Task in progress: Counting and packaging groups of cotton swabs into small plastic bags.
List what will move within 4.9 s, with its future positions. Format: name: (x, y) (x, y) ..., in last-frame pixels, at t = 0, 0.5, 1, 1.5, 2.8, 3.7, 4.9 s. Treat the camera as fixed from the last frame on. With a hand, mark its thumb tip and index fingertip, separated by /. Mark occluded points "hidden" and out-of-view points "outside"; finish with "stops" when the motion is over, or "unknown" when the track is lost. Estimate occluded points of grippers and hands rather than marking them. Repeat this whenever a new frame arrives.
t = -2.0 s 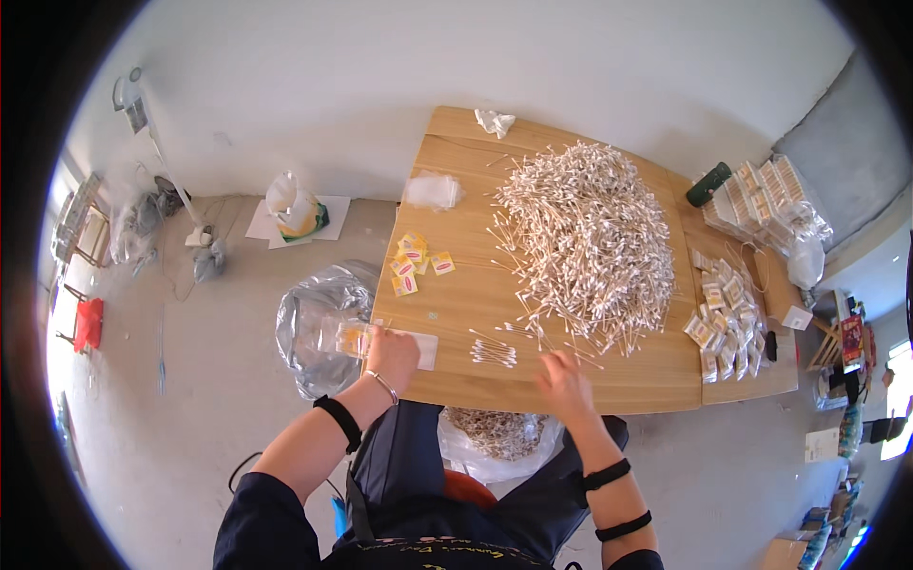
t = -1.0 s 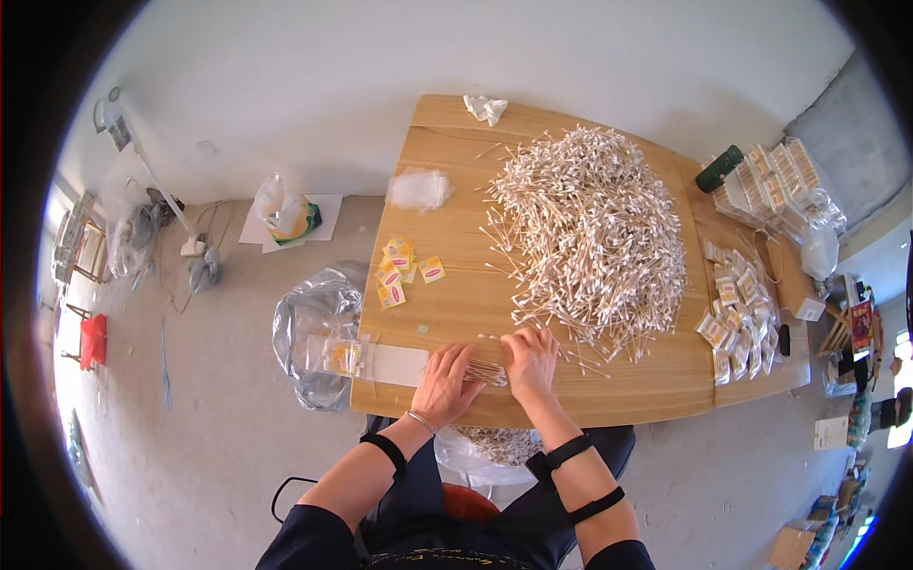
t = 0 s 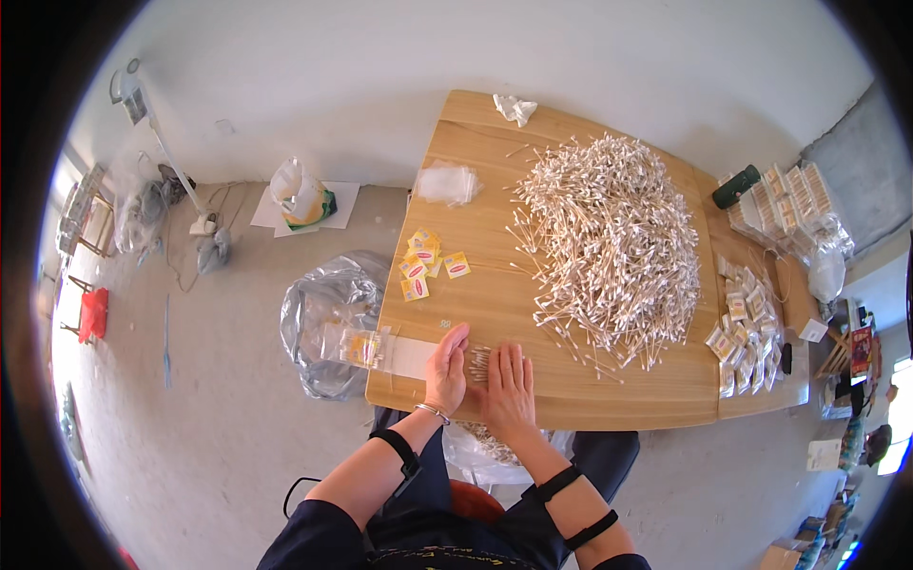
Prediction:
left hand: (456, 346)/(462, 327) (454, 343)/(462, 327) (457, 341)/(463, 327) (454, 343)/(458, 324) (445, 339)/(449, 321) (449, 341)/(450, 321) (469, 344)/(468, 346)
right hand: (477, 389)/(496, 351) (493, 368)/(499, 364) (497, 382)/(506, 365) (476, 376)/(495, 338) (494, 359)/(495, 356) (496, 357)/(497, 352) (484, 363)/(487, 358)

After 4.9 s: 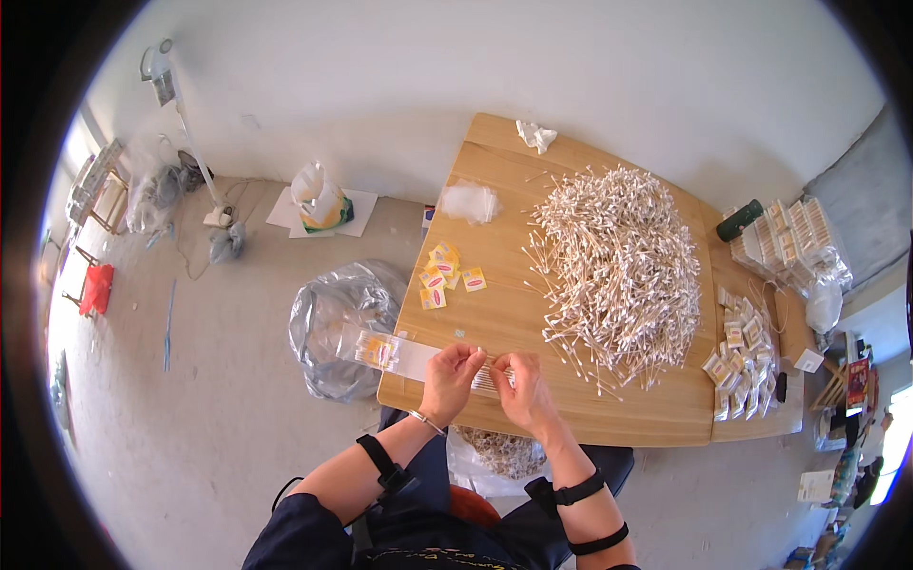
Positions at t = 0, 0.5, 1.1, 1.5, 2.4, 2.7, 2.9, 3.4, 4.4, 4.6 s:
left hand: (482, 354)/(481, 355) (286, 409)/(283, 405) (402, 383)/(414, 355) (461, 349)/(465, 330) (470, 369)/(476, 359) (481, 386)/(483, 382) (461, 407)/(458, 408) (298, 417)/(293, 395) (451, 357)/(453, 334) (455, 358)/(459, 336)
right hand: (495, 372)/(498, 368) (525, 383)/(522, 379) (514, 365)/(509, 357) (519, 365)/(523, 346) (502, 385)/(504, 379) (491, 405)/(498, 400) (467, 433)/(465, 432) (498, 379)/(498, 374) (494, 371)/(499, 348) (499, 371)/(500, 353)

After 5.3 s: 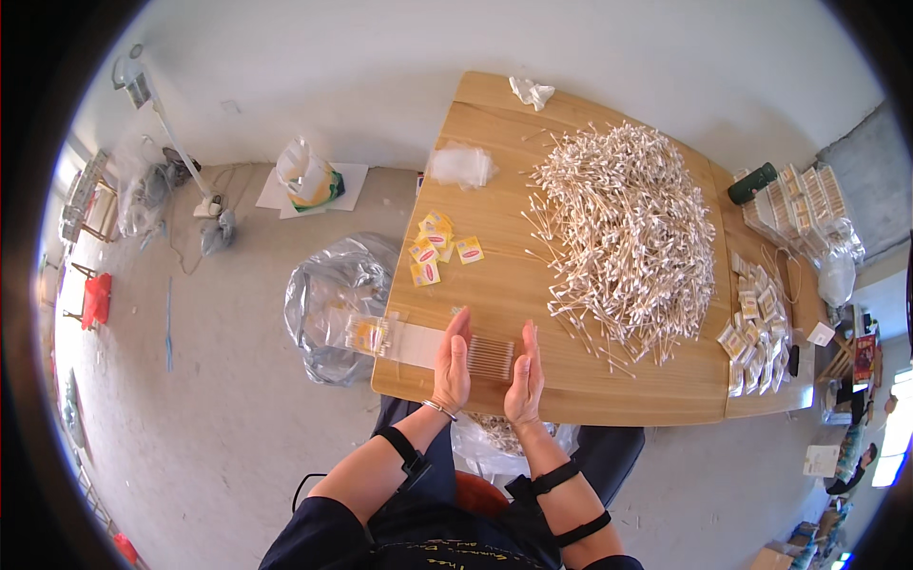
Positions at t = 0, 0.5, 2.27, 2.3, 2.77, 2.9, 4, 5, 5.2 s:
bunch of cotton swabs: (491, 358) (488, 356) (482, 355) (482, 355) (483, 356) (482, 355) (485, 364) (443, 360) (433, 347)
left hand: (457, 337)/(462, 311) (455, 333)/(463, 310) (498, 417)/(477, 361) (499, 416)/(476, 361) (503, 408)/(476, 352) (504, 409)/(478, 349) (478, 385)/(479, 337) (427, 347)/(433, 322) (413, 330)/(420, 307)
right hand: (524, 356)/(527, 327) (483, 372)/(516, 335) (471, 385)/(502, 337) (471, 385)/(502, 337) (476, 383)/(503, 336) (476, 383)/(502, 336) (466, 389)/(501, 336) (430, 387)/(459, 348) (420, 370)/(450, 334)

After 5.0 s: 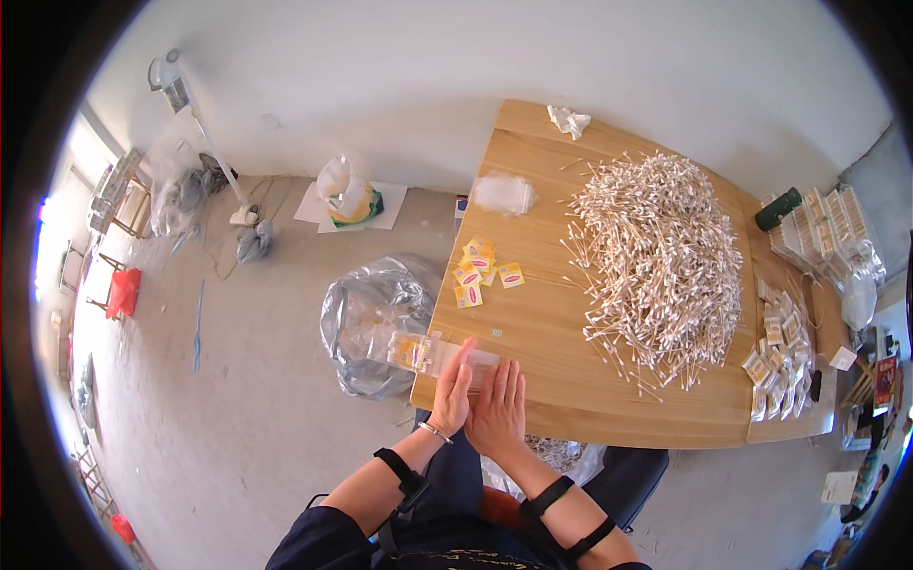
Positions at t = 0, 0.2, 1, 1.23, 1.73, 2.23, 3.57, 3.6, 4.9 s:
bunch of cotton swabs: (481, 378) (473, 365) (467, 365) (468, 365) (477, 366) stops
left hand: (467, 364)/(473, 341) (454, 347)/(461, 326) (446, 349)/(454, 327) (453, 351)/(458, 329) (389, 337)/(376, 313) (397, 338)/(406, 325) (408, 331)/(416, 349) (408, 331)/(416, 349) (399, 351)/(404, 351)
right hand: (466, 403)/(496, 367) (457, 387)/(488, 353) (454, 388)/(482, 353) (453, 385)/(481, 349) (423, 408)/(451, 364) (415, 403)/(447, 360) (410, 384)/(448, 340) (410, 385)/(447, 340) (411, 407)/(445, 361)

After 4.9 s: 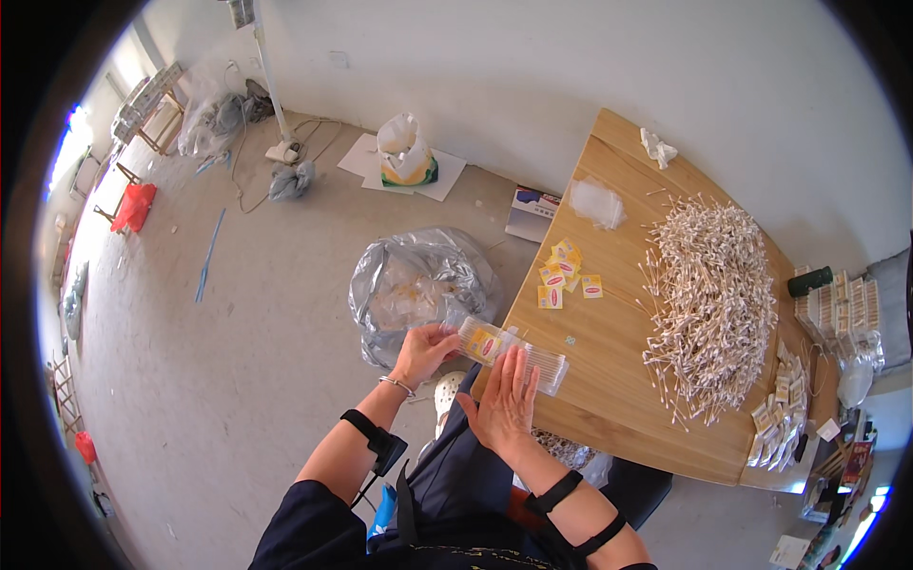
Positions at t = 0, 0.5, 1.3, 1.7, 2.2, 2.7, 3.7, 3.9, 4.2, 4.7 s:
bunch of cotton swabs: (541, 369) (542, 369) (545, 370) (546, 370) (547, 371) (544, 368) (546, 371) (516, 356) (515, 356) (525, 364)
left hand: (458, 337)/(460, 336) (456, 333)/(458, 343) (459, 324)/(463, 334) (458, 314)/(464, 326) (466, 313)/(468, 327) (456, 326)/(461, 337) (465, 321)/(463, 326) (457, 320)/(437, 295) (473, 339)/(468, 303) (522, 363)/(529, 333)

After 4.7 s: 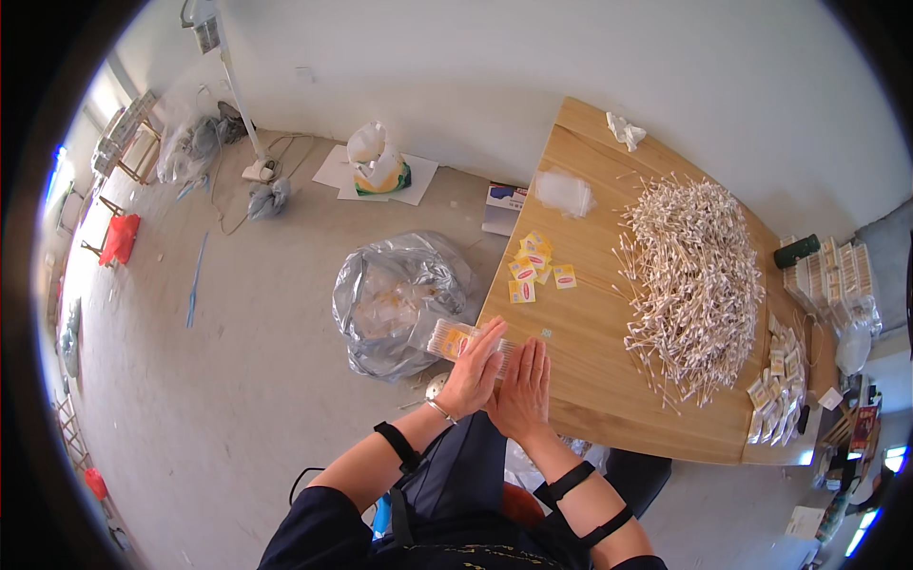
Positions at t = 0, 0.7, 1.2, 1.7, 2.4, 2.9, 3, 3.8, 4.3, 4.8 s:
bunch of cotton swabs: (504, 361) (501, 358) (509, 359) (504, 359) (501, 359) (497, 357) (497, 357) (494, 358) (483, 352) (477, 351)
left hand: (500, 359)/(504, 329) (486, 344)/(494, 321) (482, 341)/(491, 320) (478, 341)/(489, 320) (474, 342)/(488, 321) (476, 340)/(489, 319) (476, 341)/(489, 321) (483, 355)/(485, 327) (441, 328)/(448, 312) (438, 326)/(453, 315)
right hand: (485, 387)/(523, 348) (481, 379)/(515, 345) (515, 367)/(546, 330) (504, 380)/(525, 334) (499, 379)/(524, 342) (481, 387)/(517, 347) (481, 387)/(516, 347) (482, 382)/(517, 346) (471, 379)/(509, 340) (463, 379)/(503, 338)

